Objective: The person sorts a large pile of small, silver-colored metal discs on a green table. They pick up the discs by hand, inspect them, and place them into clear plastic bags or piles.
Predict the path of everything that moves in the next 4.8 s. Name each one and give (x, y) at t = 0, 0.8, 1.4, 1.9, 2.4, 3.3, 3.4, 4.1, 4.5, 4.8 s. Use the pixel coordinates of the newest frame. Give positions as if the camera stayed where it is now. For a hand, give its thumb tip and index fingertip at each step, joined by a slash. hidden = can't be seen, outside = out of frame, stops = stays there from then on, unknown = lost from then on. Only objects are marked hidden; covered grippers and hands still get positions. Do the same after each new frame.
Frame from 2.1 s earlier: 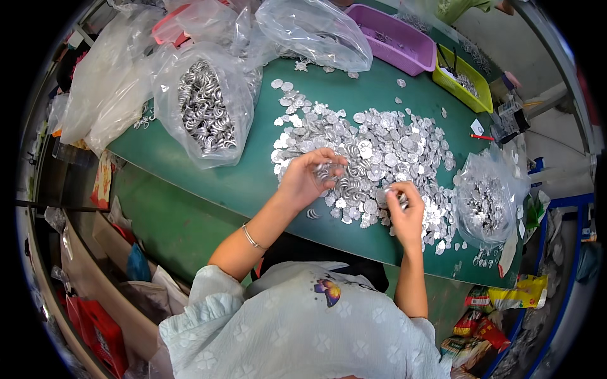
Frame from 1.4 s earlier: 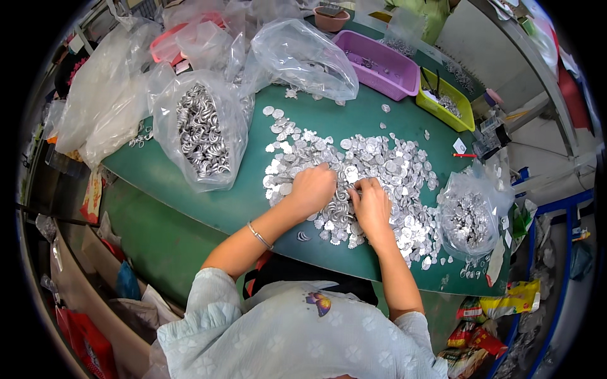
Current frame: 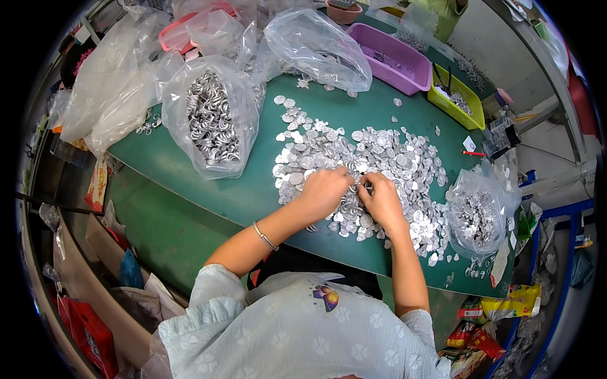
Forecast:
handful of curved silver rings: (353, 190) (352, 207) (361, 214) (351, 211) (267, 154) hidden hidden hidden hidden hidden
handful of curved silver rings: hidden hidden hidden hidden hidden (344, 187) (344, 187) (377, 199) (373, 204) (390, 203)
left hand: (341, 188)/(346, 184) (354, 179)/(362, 204) (358, 193)/(373, 197) (348, 186)/(365, 189) (252, 136)/(260, 137) (322, 172)/(330, 166) (328, 175)/(335, 169) (316, 185)/(330, 176) (326, 197)/(332, 180) (324, 183)/(332, 176)
right hand: (360, 187)/(363, 184) (360, 195)/(359, 195) (363, 200)/(366, 197) (343, 209)/(351, 196) (362, 206)/(363, 203) (359, 182)/(362, 167) (357, 178)/(360, 163) (368, 198)/(367, 188) (359, 202)/(363, 196) (400, 197)/(394, 194)

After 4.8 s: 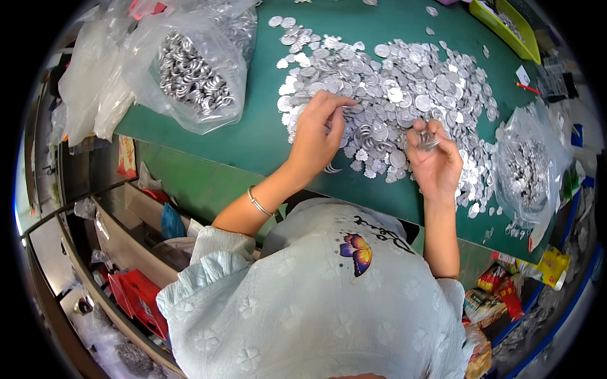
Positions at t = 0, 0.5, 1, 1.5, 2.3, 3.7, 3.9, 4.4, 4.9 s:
handful of curved silver rings: (427, 141) (384, 148) (419, 160) (387, 150) (362, 152) hidden hidden hidden hidden
left hand: (341, 114)/(350, 105) (347, 132)/(349, 125) (363, 132)/(365, 121) (336, 175)/(335, 162) (360, 122)/(375, 130) outside outside outside unknown
right hand: (440, 134)/(432, 129) (383, 148)/(389, 141) (423, 138)/(417, 144) (377, 146)/(381, 141) (356, 160)/(353, 136) (380, 46)/(384, 27) (374, 29)/(379, 11) outside outside

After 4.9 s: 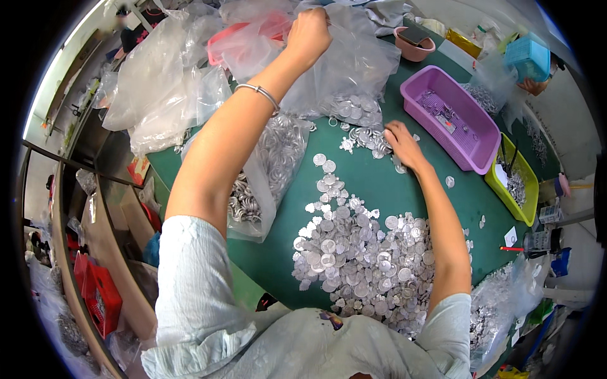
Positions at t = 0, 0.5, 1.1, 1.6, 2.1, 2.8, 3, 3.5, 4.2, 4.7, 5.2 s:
clear plastic bag of mixed silver pieces: (343, 68) (350, 73) (355, 83) (344, 75) stops
small heap of silver discs and rings: (370, 141) (362, 152) (364, 164) (375, 172) (371, 176) (364, 186) stops
left hand: (321, 27)/(325, 20) (328, 21)/(333, 19) (343, 38)/(346, 8) (341, 141)/(334, 122) (340, 151)/(346, 135) (330, 161)/(334, 157) (331, 160)/(335, 155) (338, 187)/(342, 181) (330, 185)/(334, 180) stops
right hand: (386, 134)/(389, 123) (345, 153)/(346, 132) (361, 167)/(356, 151) (400, 156)/(397, 147) (382, 170)/(376, 160) (350, 149)/(348, 129) (343, 136)/(340, 120) (350, 123)/(351, 109) (350, 119)/(350, 118) (339, 131)/(330, 124) (326, 142)/(323, 134)

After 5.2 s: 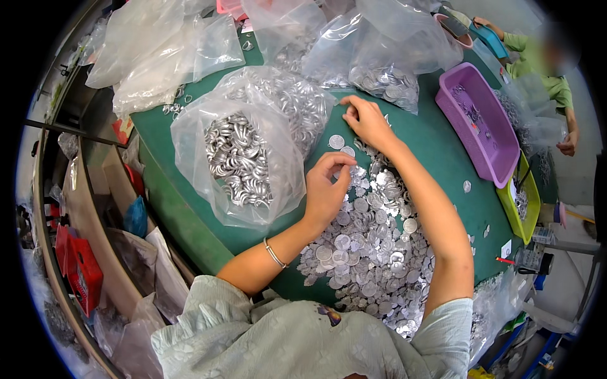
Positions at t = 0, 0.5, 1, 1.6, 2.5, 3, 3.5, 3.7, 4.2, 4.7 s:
small heap of silver discs and rings: (382, 172) (372, 161) (387, 203) hidden hidden hidden hidden hidden hidden hidden
left hand: (347, 167)/(353, 162) (342, 163)/(346, 157) (348, 162)/(352, 153) (402, 278)/(413, 268) (380, 291)/(396, 283) (357, 294)/(375, 292) (405, 277)/(419, 276) (407, 277)/(421, 273) (366, 282)/(378, 274) (373, 220)/(376, 208)
right hand: (346, 119)/(344, 109) (366, 163)/(360, 147) (370, 243)/(367, 221) (395, 292)/(412, 277) (448, 360)/(450, 360) (427, 335)/(433, 332) (428, 328)/(432, 326) (428, 326)/(434, 323) (394, 304)/(403, 292) (390, 230)/(399, 223)

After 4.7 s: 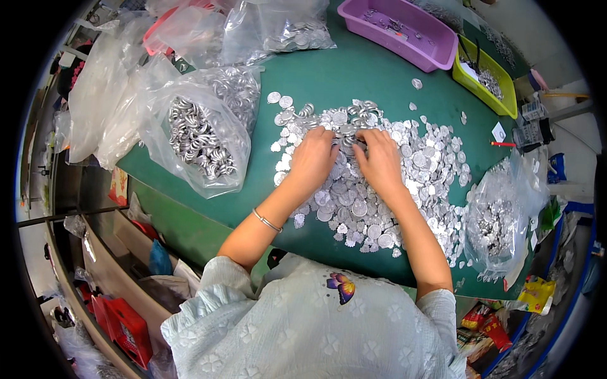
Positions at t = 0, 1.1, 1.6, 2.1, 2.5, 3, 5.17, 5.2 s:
handful of curved silver rings: hidden (379, 129) (393, 139) (353, 153) (350, 173) hidden (356, 184) (356, 185)
left hand: (336, 147)/(333, 136) (331, 136)/(325, 128) (335, 149)/(332, 142) (343, 132)/(359, 142) (362, 162)/(374, 157) (365, 181)/(379, 176) (362, 158)/(377, 169) (364, 160)/(378, 171)
right hand: (355, 148)/(359, 138) (373, 129)/(381, 132) (391, 139)/(385, 132) (347, 164)/(339, 141) (360, 125)/(364, 106) (383, 145)/(382, 138) (368, 158)/(365, 147) (367, 153)/(363, 142)

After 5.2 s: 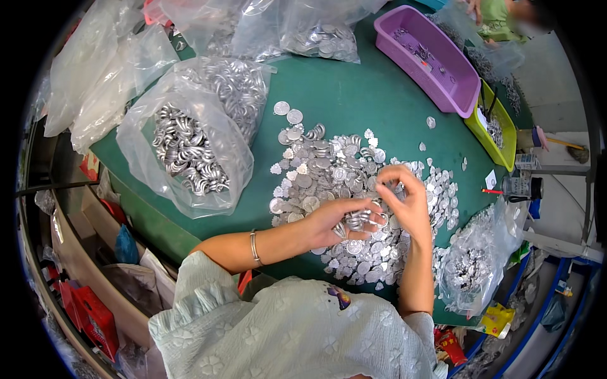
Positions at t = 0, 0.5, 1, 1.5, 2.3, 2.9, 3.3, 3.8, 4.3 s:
left hand: (369, 199)/(379, 211) (370, 197)/(380, 204) (372, 209)/(382, 204) (375, 222)/(381, 213) (354, 180)/(373, 189) (376, 214)/(379, 221) (375, 215)/(382, 222) (365, 192)/(380, 202) (373, 208)/(384, 217)
right hand: (374, 194)/(374, 182) (377, 201)/(377, 194) (381, 157)/(380, 152) (393, 148)/(387, 140) (363, 199)/(361, 187) (348, 166)/(350, 155) (347, 164)/(346, 156) (382, 166)/(383, 161) (380, 168)/(382, 157)

